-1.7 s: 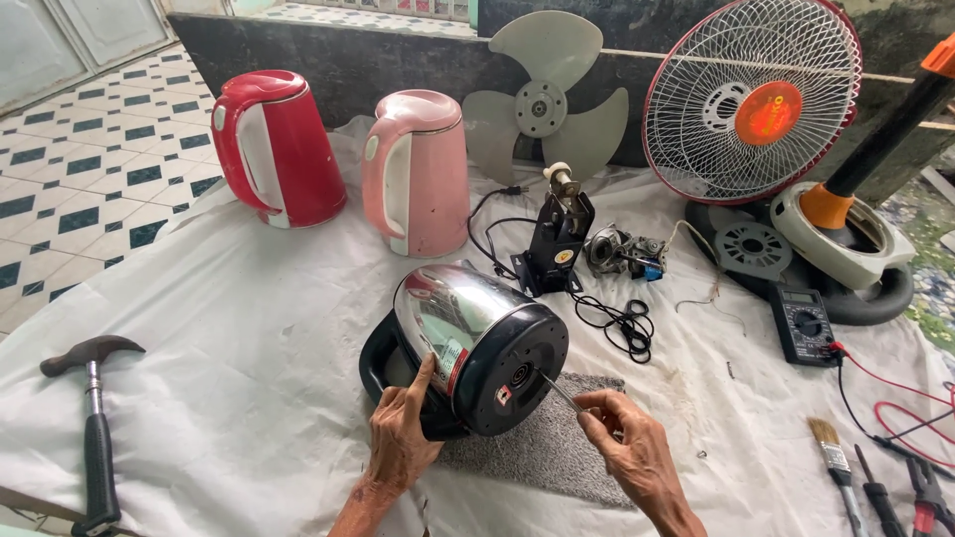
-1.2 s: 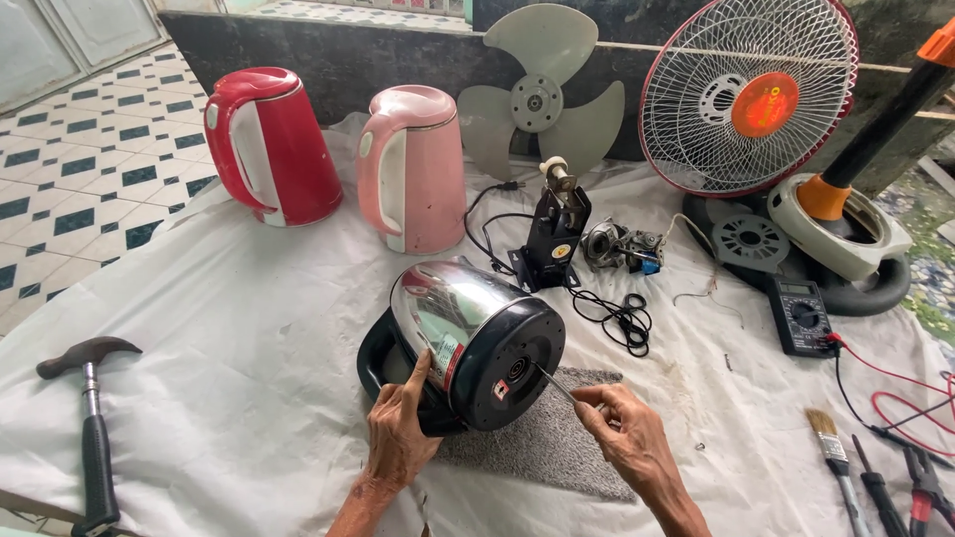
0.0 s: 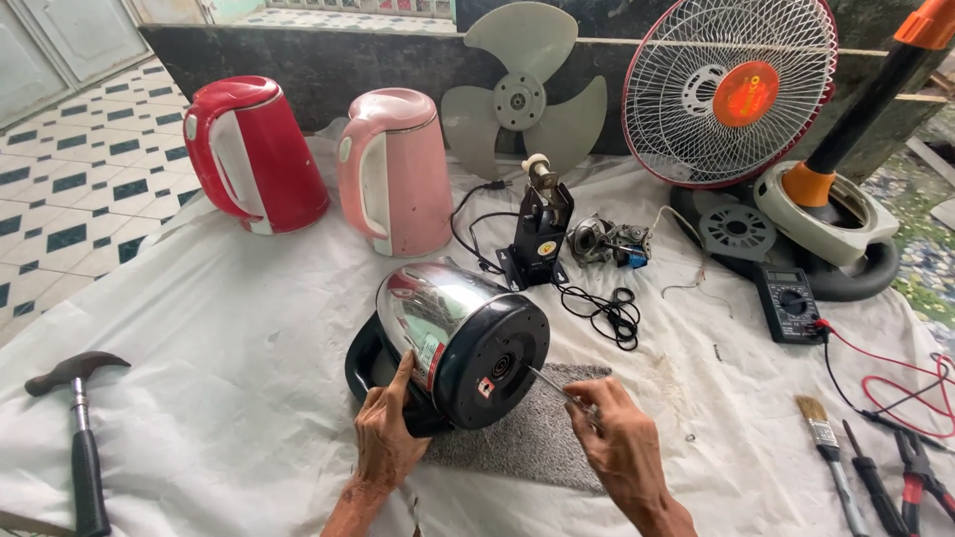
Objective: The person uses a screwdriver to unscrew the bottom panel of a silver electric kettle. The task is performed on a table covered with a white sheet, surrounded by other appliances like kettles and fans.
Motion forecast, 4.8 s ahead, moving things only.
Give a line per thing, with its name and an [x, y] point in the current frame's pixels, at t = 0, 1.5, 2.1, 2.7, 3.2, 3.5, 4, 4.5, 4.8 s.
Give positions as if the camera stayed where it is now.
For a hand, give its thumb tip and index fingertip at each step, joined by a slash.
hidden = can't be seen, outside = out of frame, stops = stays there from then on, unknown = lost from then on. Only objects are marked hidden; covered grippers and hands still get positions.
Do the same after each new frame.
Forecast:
metal screwdriver: [570, 398] [568, 396] [558, 387] [552, 384] [549, 385] [549, 386] [545, 378] stops
right hand: [572, 407]/[570, 391] [570, 410]/[571, 401] [559, 405]/[557, 386] [553, 402]/[552, 386] [551, 402]/[551, 389] [551, 401]/[549, 389] [548, 393]/[539, 383] [550, 396]/[545, 379] [553, 386]/[536, 385]

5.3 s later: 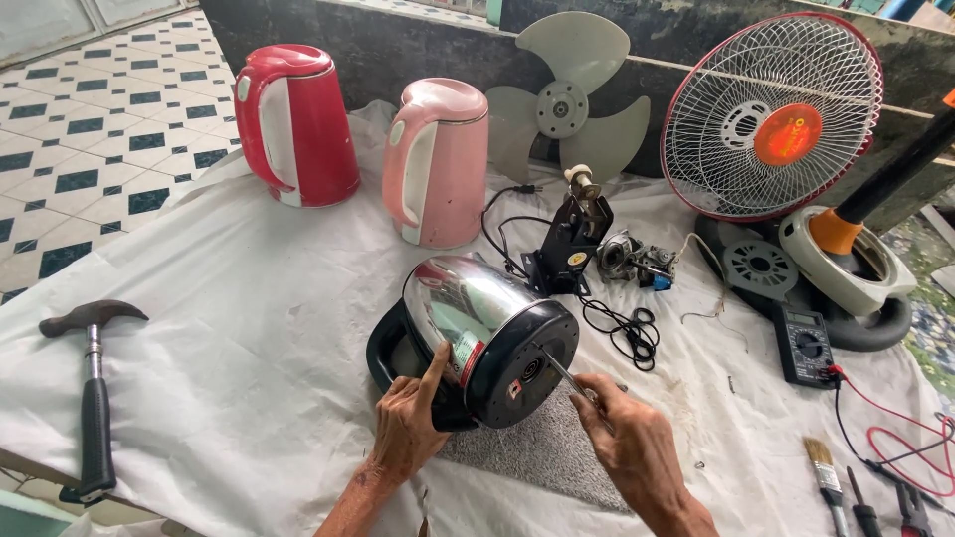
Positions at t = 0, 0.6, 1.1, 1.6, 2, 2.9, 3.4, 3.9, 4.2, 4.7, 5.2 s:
right hand: [577, 404]/[576, 387] [583, 410]/[571, 394] [569, 410]/[568, 391] [568, 411]/[569, 389] [572, 407]/[568, 388] [585, 391]/[565, 386] [584, 392]/[564, 384] [577, 401]/[572, 378] [584, 396]/[583, 369] [589, 422]/[585, 406] [575, 418]/[570, 406]

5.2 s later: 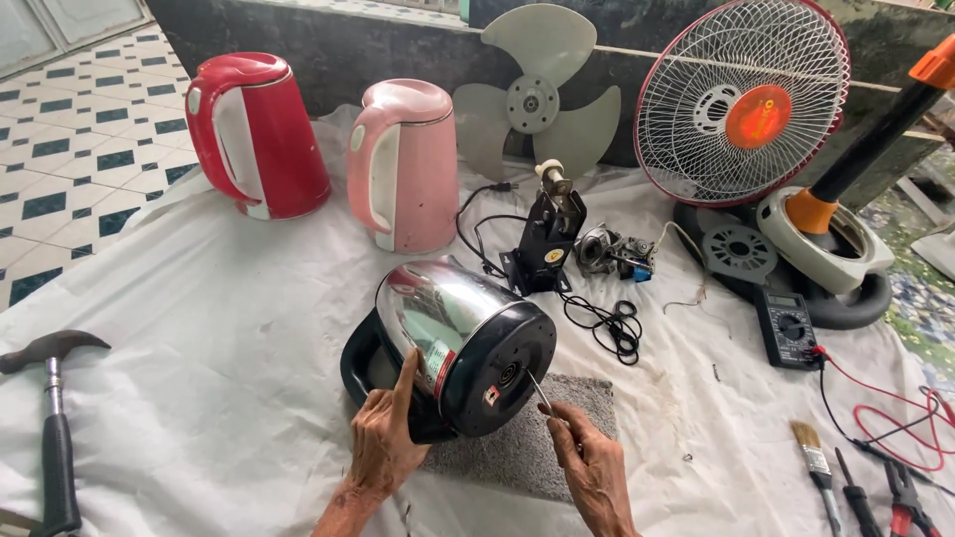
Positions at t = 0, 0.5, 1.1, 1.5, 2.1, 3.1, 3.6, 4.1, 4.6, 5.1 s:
right hand: [550, 424]/[546, 411] [548, 425]/[548, 406] [545, 428]/[548, 405] [554, 421]/[556, 399] [562, 415]/[557, 391] [560, 416]/[554, 402] [563, 415]/[556, 404] [560, 416]/[559, 417] [563, 420]/[560, 405] [565, 413]/[564, 410]

